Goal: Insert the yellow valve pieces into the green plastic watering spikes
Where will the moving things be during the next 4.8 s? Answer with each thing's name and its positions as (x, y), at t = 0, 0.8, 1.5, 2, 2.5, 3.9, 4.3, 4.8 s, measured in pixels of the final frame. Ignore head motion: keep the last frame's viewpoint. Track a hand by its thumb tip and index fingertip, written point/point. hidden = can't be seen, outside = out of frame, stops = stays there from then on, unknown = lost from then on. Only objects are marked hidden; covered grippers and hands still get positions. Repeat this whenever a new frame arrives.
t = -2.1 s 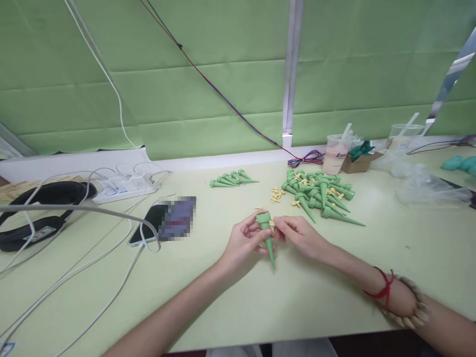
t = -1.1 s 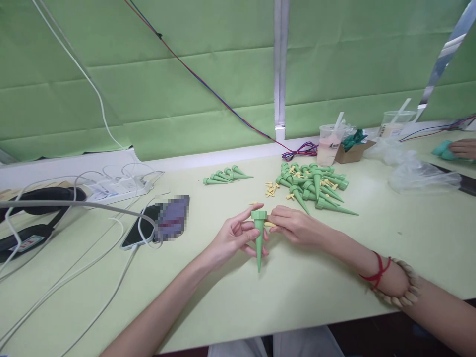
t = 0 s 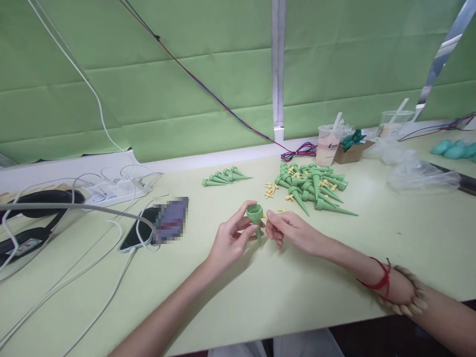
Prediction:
green plastic watering spike: (257, 220) (259, 230) (262, 236) (262, 235) (261, 228) (257, 225) (257, 225) (246, 218)
yellow valve body: (265, 220) (268, 225) (271, 223) (270, 223) (268, 222) (261, 214) (261, 214) (250, 207)
left hand: (260, 225)/(257, 204) (267, 236)/(266, 215) (262, 227)/(267, 212) (263, 232)/(263, 211) (264, 229)/(261, 209) (257, 219)/(257, 205) (257, 219)/(257, 206) (247, 214)/(247, 205)
right hand: (267, 213)/(273, 237) (265, 222)/(281, 240) (273, 227)/(268, 235) (273, 224)/(270, 241) (269, 222)/(273, 240) (303, 201)/(284, 200) (302, 201)/(285, 200) (280, 201)/(271, 197)

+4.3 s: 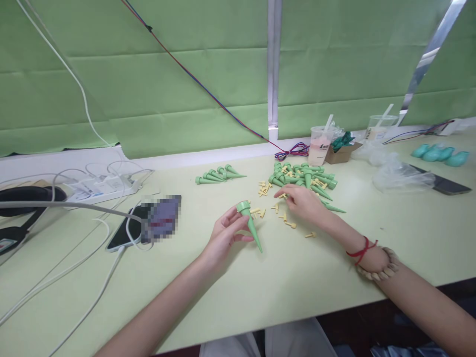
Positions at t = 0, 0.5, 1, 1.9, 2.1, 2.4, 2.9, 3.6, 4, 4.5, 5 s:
green plastic watering spike: (250, 222) (240, 216) (234, 214) (238, 216) (237, 216) (242, 222) (241, 221) (249, 226) stops
yellow valve body: (254, 211) (243, 205) (238, 204) (242, 205) (242, 205) (247, 211) (246, 210) (255, 215) (252, 212) (251, 213) (253, 216)
small yellow valve screw: hidden hidden hidden hidden (262, 197) (255, 206) (257, 208) (261, 214) (257, 210) (256, 212) (259, 215)
left hand: (250, 216)/(251, 204) (240, 212)/(240, 203) (233, 209)/(233, 202) (238, 212)/(239, 202) (237, 211)/(238, 201) (243, 215)/(246, 205) (243, 214)/(245, 202) (250, 219)/(248, 199) stops
right hand: (293, 199)/(277, 199) (273, 200)/(264, 195) (259, 200)/(254, 197) (269, 201)/(263, 198) (265, 199)/(262, 198) (256, 209)/(257, 203) (258, 211)/(258, 206) (259, 207)/(256, 219) (259, 206)/(254, 214) (255, 216)/(255, 215) (256, 212)/(257, 223)

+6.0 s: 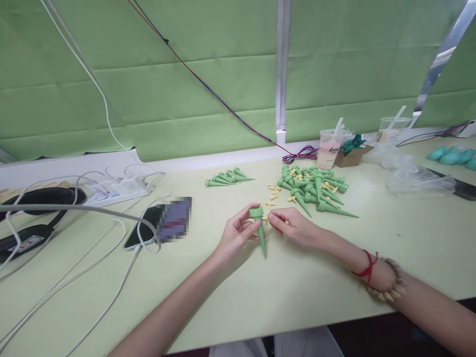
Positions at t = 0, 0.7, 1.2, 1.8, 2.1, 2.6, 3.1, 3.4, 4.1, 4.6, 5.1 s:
green plastic watering spike: (260, 228) (258, 228) (258, 227) (255, 218) (255, 217) (264, 211) hidden hidden hidden hidden hidden
yellow valve body: (265, 220) (263, 219) (263, 218) (263, 217) (264, 216) (271, 204) hidden hidden hidden hidden hidden
small yellow valve screw: (269, 218) (268, 218) (268, 217) (266, 216) (266, 215) (275, 203) hidden hidden hidden hidden hidden
green plastic watering spike: hidden hidden hidden hidden hidden hidden hidden hidden (233, 197) (255, 212) (268, 215)
left hand: (263, 222)/(261, 206) (261, 221)/(258, 206) (261, 221)/(259, 206) (258, 223)/(256, 205) (257, 223)/(259, 206) (256, 215)/(255, 197) (242, 212)/(248, 205) (222, 200)/(227, 187) (231, 199)/(233, 197) (261, 225)/(259, 207) (273, 215)/(274, 213)
right hand: (269, 216)/(279, 230) (269, 215)/(280, 228) (268, 218)/(274, 227) (266, 211)/(276, 226) (265, 210)/(275, 225) (263, 216)/(264, 200) (322, 187)/(332, 181) (317, 184)/(327, 174) (301, 184)/(299, 175) (277, 209)/(270, 197) (277, 209)/(272, 209)

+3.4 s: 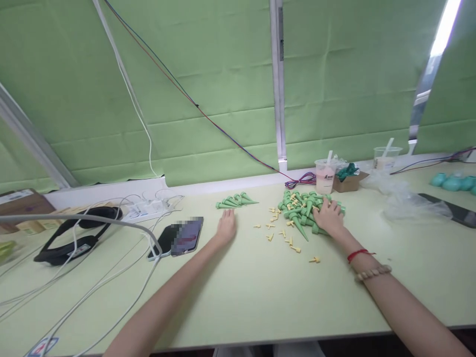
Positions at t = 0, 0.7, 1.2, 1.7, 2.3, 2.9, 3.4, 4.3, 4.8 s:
green plastic watering spike: hidden (240, 218) (256, 230) (268, 235) (257, 230) (254, 228) (255, 231) (255, 231) (259, 232)
left hand: (231, 220)/(235, 209) (238, 219)/(241, 217) (260, 242)/(259, 226) (269, 233)/(272, 232) (258, 226)/(256, 227) (252, 221)/(255, 232) (252, 220)/(259, 228) (253, 221)/(263, 226) (258, 223)/(265, 224)
right hand: (316, 208)/(325, 198) (298, 207)/(296, 199) (277, 230)/(271, 218) (278, 230)/(274, 230) (279, 230)/(277, 229) (282, 223)/(278, 221) (280, 226)/(276, 221) (280, 229)/(273, 226) (279, 228)/(277, 223)

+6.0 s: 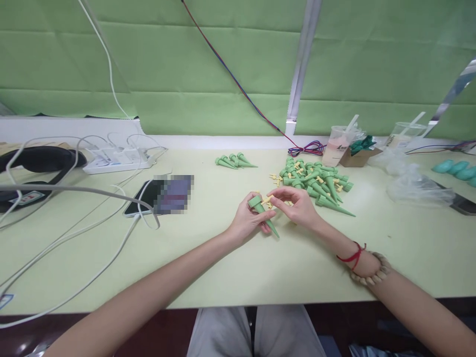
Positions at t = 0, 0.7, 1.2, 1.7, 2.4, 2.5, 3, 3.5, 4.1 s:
green plastic watering spike: (263, 214) (263, 220) (262, 223) (257, 223) (256, 225) (256, 224) (253, 218) (255, 226) (255, 222)
yellow valve body: (268, 200) (267, 209) (266, 208) (265, 210) (263, 209) (264, 208) (262, 205) (263, 213) (263, 210)
left hand: (278, 211)/(264, 202) (277, 219)/(263, 209) (262, 193)/(264, 211) (261, 197)/(260, 209) (260, 195)/(263, 208) (260, 198)/(261, 207) (254, 188)/(259, 210) (258, 196)/(259, 210) (259, 193)/(260, 210)
right hand: (270, 199)/(268, 198) (268, 210)/(271, 212) (268, 207)/(268, 216) (264, 203)/(273, 222) (265, 213)/(273, 224) (264, 211)/(274, 225) (266, 210)/(265, 212) (264, 215)/(268, 226) (261, 214)/(265, 218)

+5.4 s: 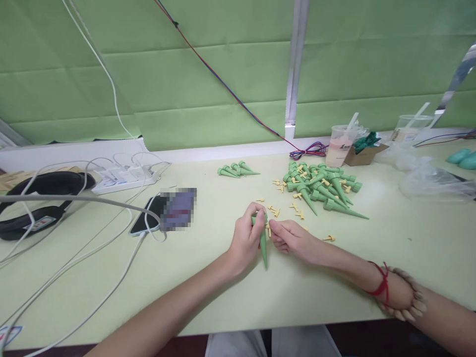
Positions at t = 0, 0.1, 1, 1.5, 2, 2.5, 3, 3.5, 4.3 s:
green plastic watering spike: (263, 239) (263, 238) (262, 228) (254, 226) (256, 226) (258, 226) (256, 222) (255, 221) (251, 226)
yellow valve body: (268, 227) (268, 226) (266, 215) (258, 212) (261, 214) (262, 214) (259, 211) (258, 209) (255, 214)
small yellow valve screw: hidden hidden hidden hidden hidden hidden (281, 206) (274, 202) (264, 209)
left hand: (263, 209)/(265, 220) (264, 208)/(266, 219) (254, 200)/(260, 215) (248, 197)/(253, 213) (251, 198)/(257, 213) (252, 198)/(259, 212) (250, 197)/(258, 211) (247, 195)/(256, 209) (248, 202)/(254, 211)
right hand: (270, 222)/(283, 239) (270, 220)/(283, 239) (284, 192)/(278, 190) (276, 190)/(273, 187) (281, 197)/(279, 201) (283, 200)/(278, 197) (280, 207)/(280, 206) (273, 203)/(271, 198) (267, 213)/(263, 209)

